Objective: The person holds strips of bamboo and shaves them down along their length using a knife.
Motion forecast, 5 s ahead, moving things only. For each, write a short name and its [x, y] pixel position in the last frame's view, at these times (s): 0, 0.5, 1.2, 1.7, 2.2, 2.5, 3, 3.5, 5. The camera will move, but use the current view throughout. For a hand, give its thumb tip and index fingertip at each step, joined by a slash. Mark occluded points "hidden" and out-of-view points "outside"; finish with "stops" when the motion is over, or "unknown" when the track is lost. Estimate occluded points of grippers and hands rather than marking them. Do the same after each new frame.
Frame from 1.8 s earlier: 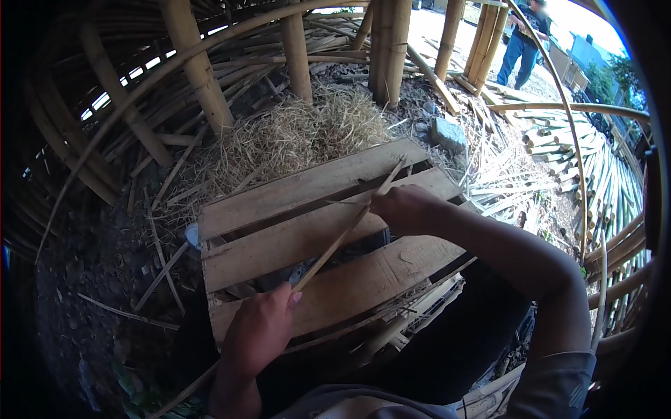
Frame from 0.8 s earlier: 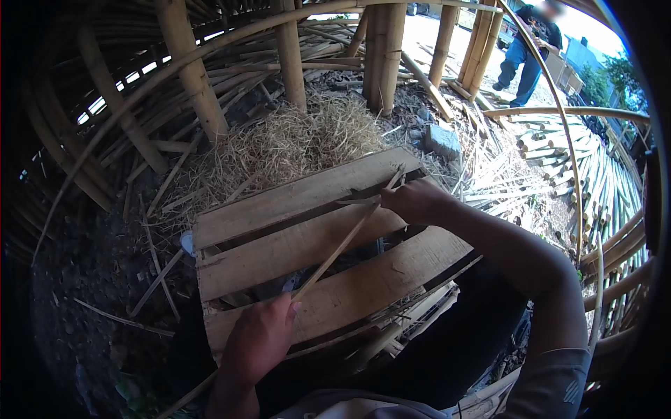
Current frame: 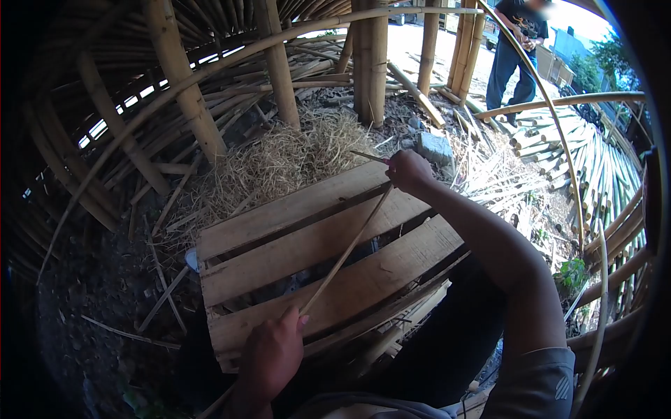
long thin bamboo strip: [310, 303] [275, 291] [308, 285] [305, 294] [262, 281] [270, 264] [254, 260] [242, 288] [261, 300]
knife with pink handle: [382, 160] [366, 210] [339, 177] [372, 152] [343, 177] [350, 177] [336, 213] [362, 166] [352, 196]
left hand: [302, 319]/[292, 327] [270, 310]/[264, 314] [313, 295]/[306, 293] [298, 314]/[306, 325] [260, 307]/[255, 280] [262, 290]/[258, 273] [241, 275]/[233, 277] [235, 302]/[232, 308] [254, 315]/[251, 301]
right hand: [385, 173]/[393, 172] [367, 188]/[383, 192] [329, 191]/[340, 211] [373, 165]/[392, 180] [349, 187]/[353, 184] [361, 180]/[366, 182] [350, 208]/[362, 214] [372, 169]/[376, 176] [358, 194]/[372, 214]

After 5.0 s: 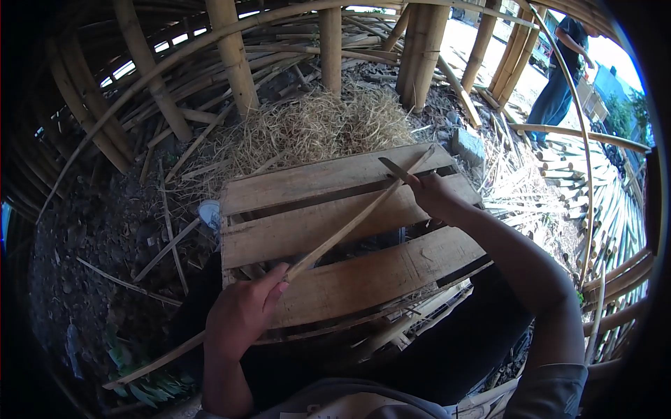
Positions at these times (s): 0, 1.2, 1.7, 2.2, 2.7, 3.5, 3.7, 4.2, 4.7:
long thin bamboo strip: [296, 270] [306, 270] [312, 270] [317, 271] [320, 273] [328, 271] [331, 268] [318, 267] [319, 266]
knife with pink handle: [403, 175] [388, 181] [395, 178] [373, 203] [363, 211] [384, 191] [360, 215] [389, 188] [386, 189]
left hand: [286, 286]/[283, 270] [293, 283]/[291, 267] [300, 284]/[298, 267] [308, 285]/[303, 267] [309, 283]/[303, 267] [320, 283]/[312, 269] [323, 283]/[316, 267] [311, 288]/[304, 271] [308, 284]/[304, 268]
right hand: [411, 175]/[418, 198] [396, 182]/[412, 209] [398, 180]/[413, 205] [380, 202]/[394, 227] [373, 203]/[389, 230] [388, 193]/[404, 219] [368, 213]/[383, 231] [396, 189]/[409, 210] [392, 192]/[406, 217]

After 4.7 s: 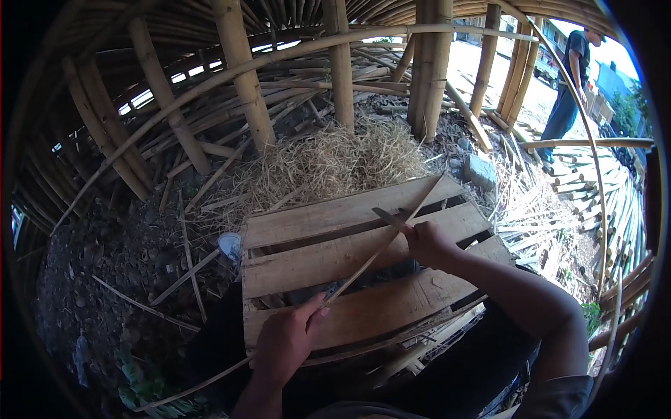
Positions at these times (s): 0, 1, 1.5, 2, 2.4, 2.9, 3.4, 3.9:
knife with pink handle: [397, 223] [393, 229] [382, 244] [380, 244] [385, 239] [365, 257] [385, 237] [386, 236]
left hand: [324, 313]/[321, 298] [327, 312]/[317, 299] [330, 308]/[321, 298] [333, 310]/[323, 299] [334, 308]/[325, 298] stops
right hand: [403, 226]/[418, 248] [400, 228]/[416, 251] [387, 242]/[405, 259] [386, 244]/[398, 263] [392, 237]/[408, 260] [371, 259]/[383, 270] [390, 238]/[401, 259] [391, 240]/[407, 269]

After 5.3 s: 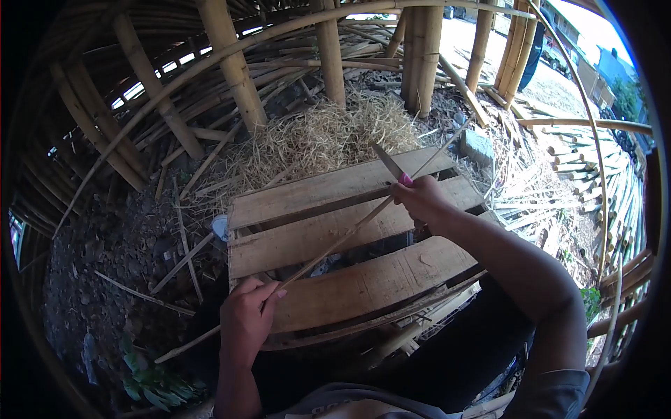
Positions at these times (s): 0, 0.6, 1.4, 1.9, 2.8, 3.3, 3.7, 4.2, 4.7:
knife with pink handle: [397, 173] [375, 202] [384, 194] [380, 204] [403, 189] [377, 209] [403, 193] [398, 183] [373, 214]
left hand: [278, 295]/[274, 285] [284, 287]/[278, 280] stops
right hand: [394, 185]/[405, 206] [384, 205]/[396, 224] [396, 186]/[408, 211] [387, 201]/[406, 226] [410, 195]/[416, 198] [384, 214]/[402, 232] [401, 198]/[411, 216] [401, 186]/[410, 205] [377, 211]/[392, 231]

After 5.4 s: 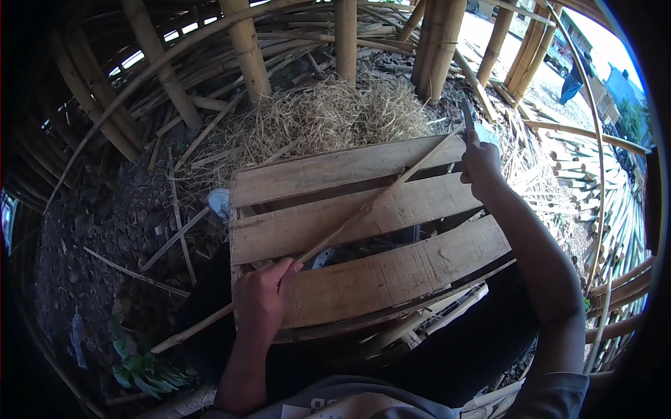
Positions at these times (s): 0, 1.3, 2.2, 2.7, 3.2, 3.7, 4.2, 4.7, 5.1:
long thin bamboo strip: [335, 233] [336, 232] [336, 233] [337, 231] [338, 231] [337, 232] [338, 230] [337, 228] [283, 194]
knife with pink handle: [471, 130] [383, 191] [380, 195] [384, 196] [396, 165] [370, 234] [395, 228] [458, 113] [426, 144]
left hand: [295, 269]/[290, 263] [298, 267]/[290, 267] [298, 268]/[290, 267] [296, 268]/[290, 265] [297, 269]/[291, 267] [298, 268]/[291, 266] [298, 265]/[291, 263] [292, 268]/[288, 263] [258, 257]/[253, 250]
right hand: [469, 130]/[463, 157] [395, 190]/[407, 216] [392, 206]/[396, 199] [386, 197]/[402, 208] [381, 185]/[383, 194] [380, 231]/[382, 223] [404, 257]/[406, 250] [458, 122]/[459, 134] [454, 171]/[435, 146]

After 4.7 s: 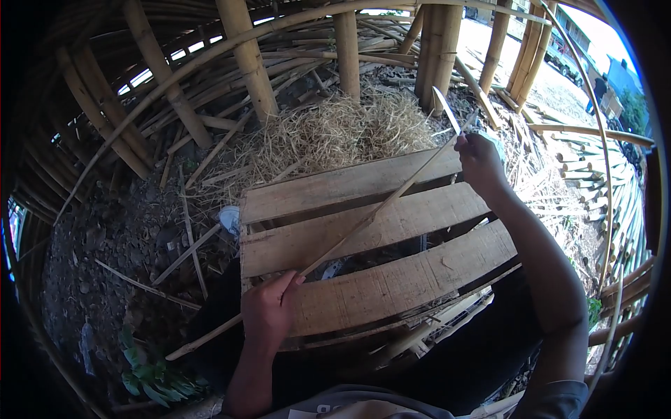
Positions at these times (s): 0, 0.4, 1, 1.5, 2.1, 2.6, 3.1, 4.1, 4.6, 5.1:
long thin bamboo strip: [341, 242] [288, 211] [307, 218] [310, 219] [308, 219] [306, 216] [315, 228] [345, 256] [346, 266] [346, 265]
knife with pink handle: [455, 125] [423, 158] [398, 211] [404, 238] [385, 210] [354, 193] [440, 164] [397, 216] [392, 189] [407, 195]
left hand: [299, 281]/[294, 276] [266, 270]/[261, 264] [273, 273]/[269, 267] [275, 273]/[270, 268] [274, 273]/[269, 266] [270, 272]/[268, 268] [270, 278]/[266, 274] [315, 291]/[310, 273] [330, 290]/[324, 279] [330, 290]/[324, 283]
right hand: [454, 134]/[458, 145] [452, 183]/[432, 160] [429, 232]/[416, 210] [434, 264]/[420, 234] [408, 232]/[392, 210] [374, 202]/[358, 187] [448, 182]/[449, 173] [401, 217]/[400, 208] [404, 197]/[403, 193] [411, 195]/[425, 212]

